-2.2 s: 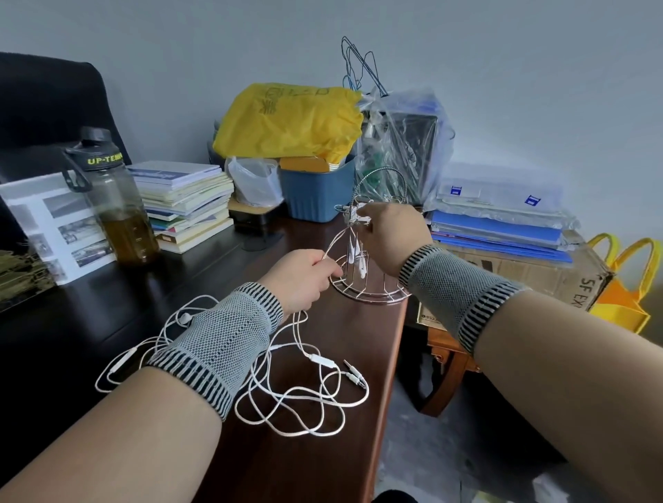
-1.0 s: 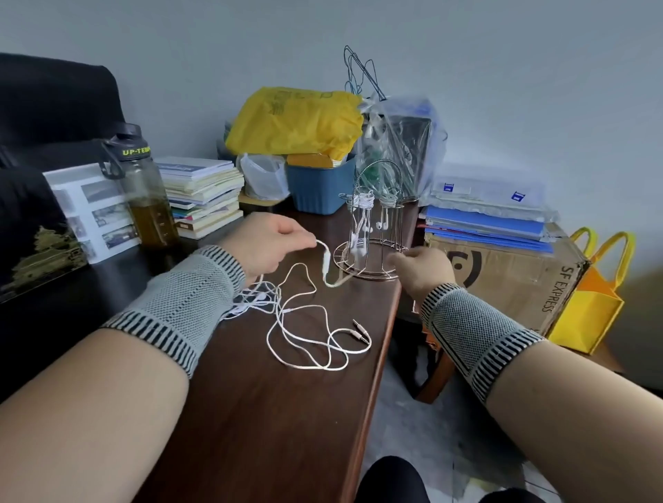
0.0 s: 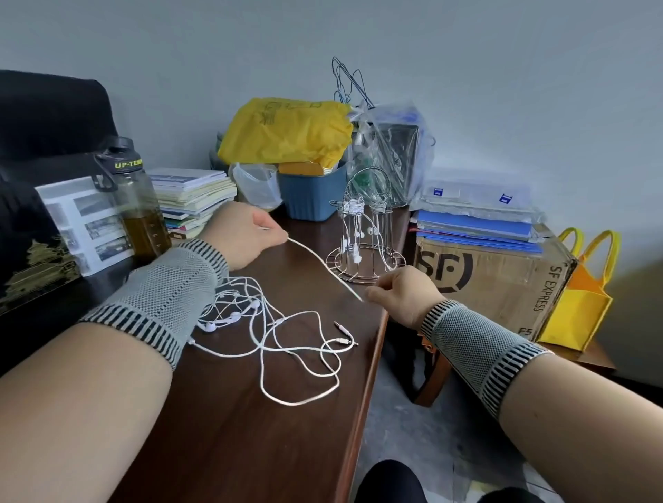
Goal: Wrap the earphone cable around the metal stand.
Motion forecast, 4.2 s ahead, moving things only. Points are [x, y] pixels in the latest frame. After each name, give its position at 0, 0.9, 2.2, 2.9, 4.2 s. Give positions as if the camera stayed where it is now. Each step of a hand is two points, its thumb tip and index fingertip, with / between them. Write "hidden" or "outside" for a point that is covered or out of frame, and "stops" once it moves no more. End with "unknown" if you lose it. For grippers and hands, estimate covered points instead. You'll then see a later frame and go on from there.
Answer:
white wired earphones: [326, 268] [343, 301] [361, 294] [362, 315] [373, 236]
left hand: [289, 231]/[285, 234] [336, 266]/[333, 271] [297, 233]/[293, 236] [302, 233]/[298, 239] [357, 223]/[356, 227]
right hand: [367, 289]/[374, 304] [334, 268]/[333, 280] [373, 260]/[372, 248] [350, 263]/[346, 249] [365, 256]/[379, 251]

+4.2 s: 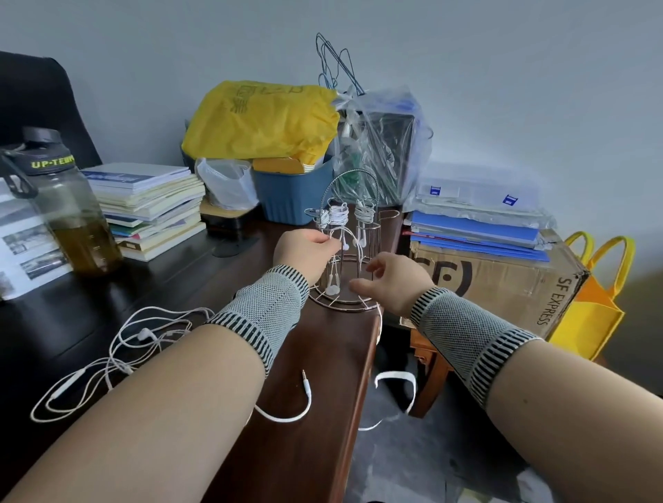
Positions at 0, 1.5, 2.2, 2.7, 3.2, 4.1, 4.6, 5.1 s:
white wired earphones: [357, 254] [329, 252] [332, 270] [346, 246] [352, 245] [344, 268] [341, 258] [332, 265]
left hand: [337, 238]/[337, 242] [311, 225]/[335, 248] [347, 249]/[346, 251] [335, 240]/[333, 243] [335, 247]/[340, 259] [326, 263]/[335, 296] [329, 264]/[333, 293] [330, 264]/[327, 283]
right hand: [347, 279]/[364, 271] [337, 250]/[331, 269] [351, 269]/[342, 283] [365, 249]/[359, 266] [370, 248]/[364, 264] [365, 250]/[379, 273] [366, 225]/[376, 244] [321, 236]/[334, 246]

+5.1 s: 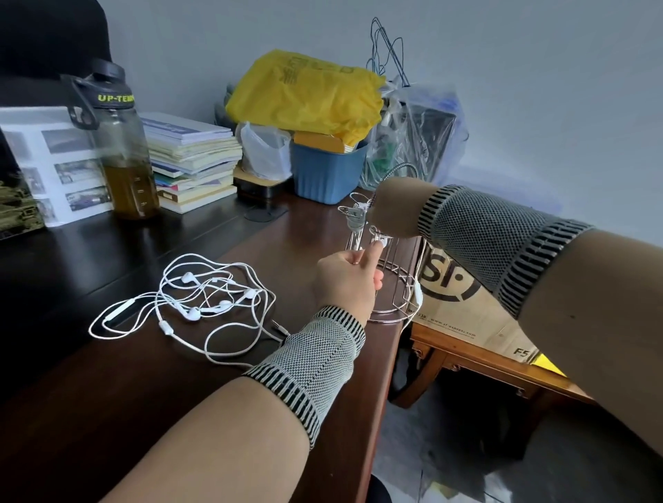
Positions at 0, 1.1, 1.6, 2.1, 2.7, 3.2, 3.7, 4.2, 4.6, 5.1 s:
white wired earphones: [379, 239] [359, 250] [393, 240] [392, 241] [392, 246] [394, 256] [408, 263] [406, 254] [397, 248] [393, 249]
metal wire stand: [388, 257] [388, 257] [388, 257] [388, 257] [388, 257] [388, 257] [388, 257] [396, 273] [392, 270] [390, 269]
left hand: [378, 237]/[368, 257] [370, 278]/[389, 288] [385, 254]/[393, 270] [375, 253]/[386, 280] [371, 268]/[374, 288] [386, 267]/[363, 283] [417, 279]/[404, 282] [389, 263]/[390, 284] [366, 223]/[363, 261] [368, 234]/[365, 265]
right hand: [374, 210]/[385, 221] [389, 240]/[388, 249] [402, 264]/[397, 264] [414, 248]/[409, 258] [424, 272]/[417, 263] [418, 268]/[421, 267] [416, 269]/[421, 270] [421, 255]/[429, 261] [414, 243]/[420, 253] [403, 246]/[412, 257]

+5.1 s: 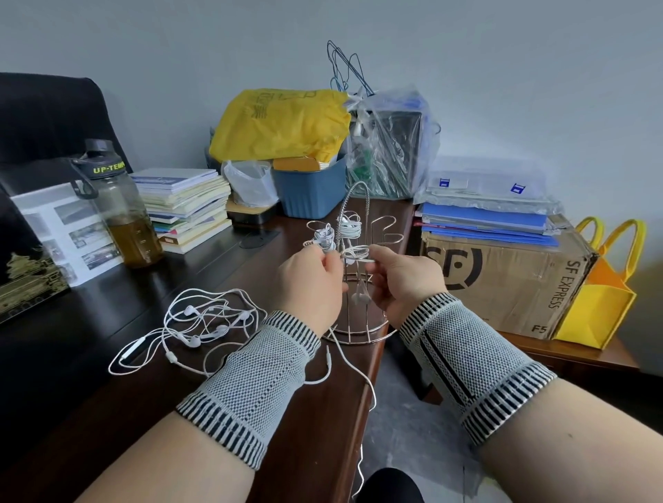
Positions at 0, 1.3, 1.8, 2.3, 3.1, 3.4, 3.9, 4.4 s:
left hand: [329, 245]/[332, 272] [351, 275]/[326, 304] [347, 285]/[356, 279] [344, 257]/[347, 267] [334, 247]/[348, 272] [336, 247]/[354, 278] [339, 284]/[349, 304] [343, 296]/[338, 318]
right hand: [363, 249]/[370, 259] [371, 261]/[371, 263] [350, 289]/[345, 273] [365, 264]/[364, 273] [365, 245]/[371, 263] [364, 243]/[372, 266] [366, 249]/[376, 262] [367, 276]/[366, 276]

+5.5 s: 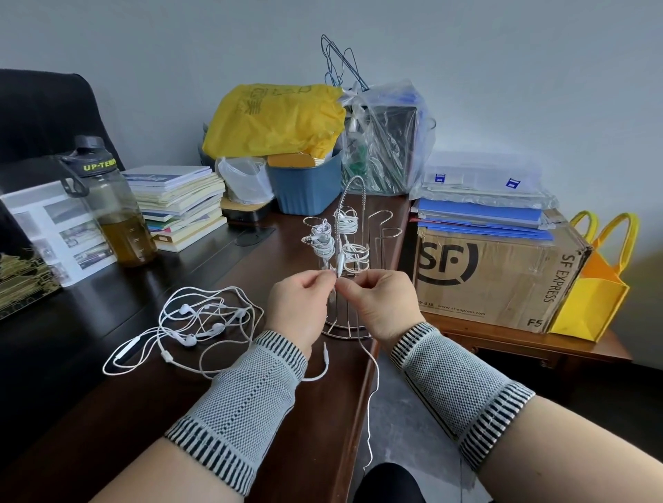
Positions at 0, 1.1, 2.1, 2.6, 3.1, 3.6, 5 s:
white wired earphones: [351, 259] [353, 260] [357, 264] [365, 262] [367, 263] [376, 262] [365, 262]
left hand: [331, 271]/[342, 277] [341, 275]/[349, 295] [346, 278]/[351, 275] [360, 276]/[362, 274] [362, 272]/[367, 277] [369, 273]/[374, 277] [364, 262]/[367, 276]
right hand: [333, 276]/[350, 300] [346, 276]/[355, 293] [365, 288]/[368, 295] [376, 273]/[375, 277] [379, 274]/[380, 279] [395, 235]/[417, 240] [374, 264]/[376, 266]

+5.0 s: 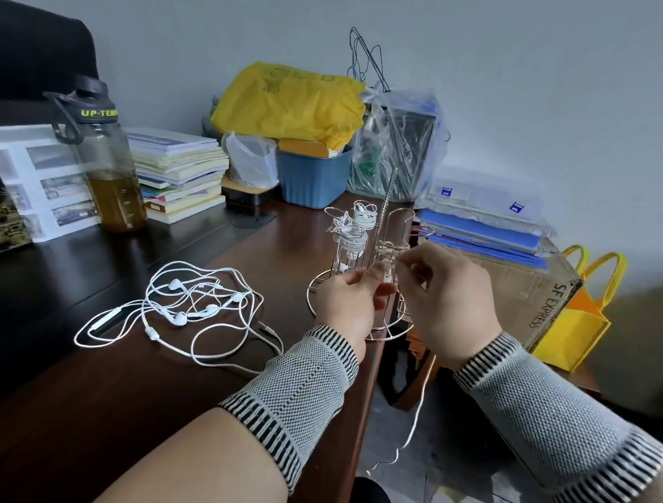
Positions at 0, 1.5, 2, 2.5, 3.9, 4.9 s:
right hand: [398, 263]/[399, 265] [392, 259]/[397, 268] [409, 270]/[409, 282] [420, 260]/[430, 277] [381, 231]/[384, 237] [413, 272]/[427, 291]

